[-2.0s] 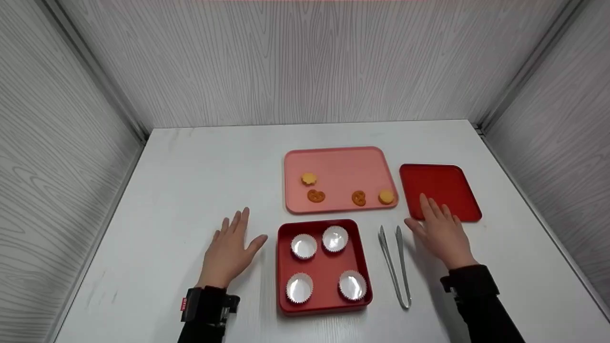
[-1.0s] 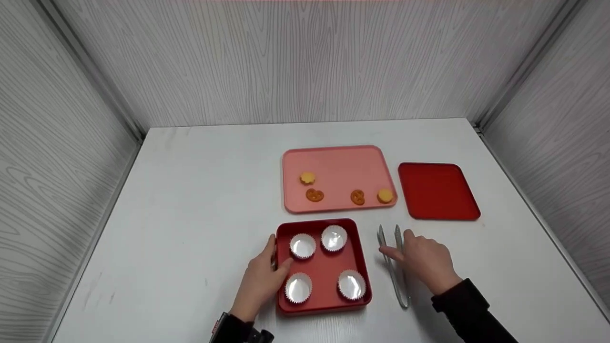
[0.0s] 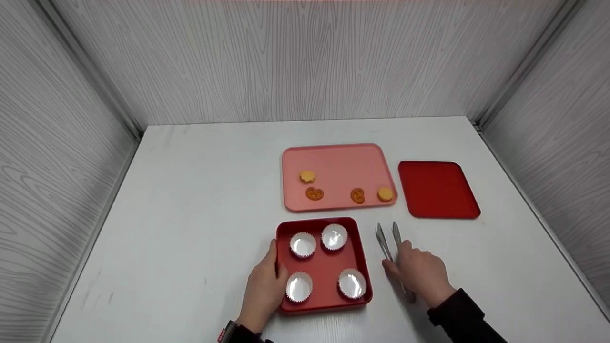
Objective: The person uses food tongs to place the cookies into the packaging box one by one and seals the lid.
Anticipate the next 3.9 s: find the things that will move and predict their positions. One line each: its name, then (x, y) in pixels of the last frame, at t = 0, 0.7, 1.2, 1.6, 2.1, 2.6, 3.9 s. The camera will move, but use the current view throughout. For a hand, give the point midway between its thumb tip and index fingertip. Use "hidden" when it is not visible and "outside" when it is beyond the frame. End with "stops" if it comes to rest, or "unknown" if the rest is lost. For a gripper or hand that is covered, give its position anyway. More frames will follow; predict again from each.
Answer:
metal food tongs: (396, 260) (399, 243) (409, 227) (406, 216) (403, 209) stops
right hand: (391, 259) (396, 243) (404, 225) (402, 217) (399, 211) stops

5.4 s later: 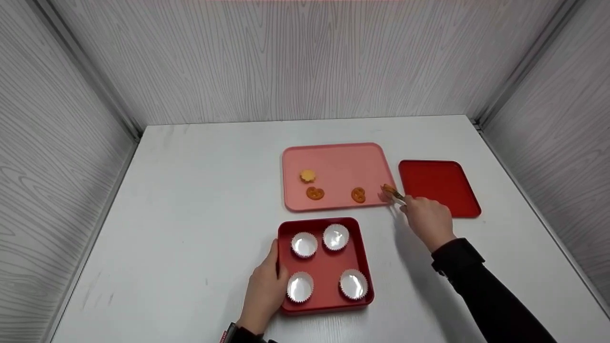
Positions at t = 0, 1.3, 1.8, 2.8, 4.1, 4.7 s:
metal food tongs: (404, 200) (392, 205) (372, 219) (361, 242) stops
round yellow cookie: (389, 190) (372, 188) (350, 204) (338, 231) (340, 232) (338, 241)
right hand: (400, 206) (387, 203) (369, 217) (357, 235) (365, 239) (363, 239)

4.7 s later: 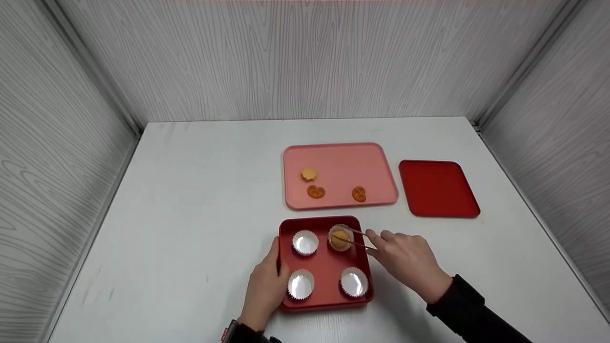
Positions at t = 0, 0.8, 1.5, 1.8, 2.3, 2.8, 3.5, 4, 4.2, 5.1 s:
metal food tongs: (365, 242) (385, 217) (392, 210) (390, 207) (386, 203) (382, 201) (377, 200) stops
right hand: (364, 237) (382, 215) (386, 209) (385, 207) (383, 206) (378, 205) (374, 203) stops

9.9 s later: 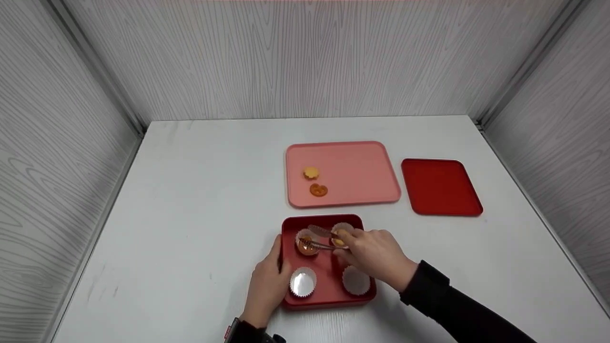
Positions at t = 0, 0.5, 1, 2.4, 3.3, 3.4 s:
metal food tongs: (335, 242) (337, 236) (355, 213) (354, 195) (342, 192) (341, 192)
right hand: (334, 241) (334, 234) (350, 211) (348, 196) (337, 190) (336, 189)

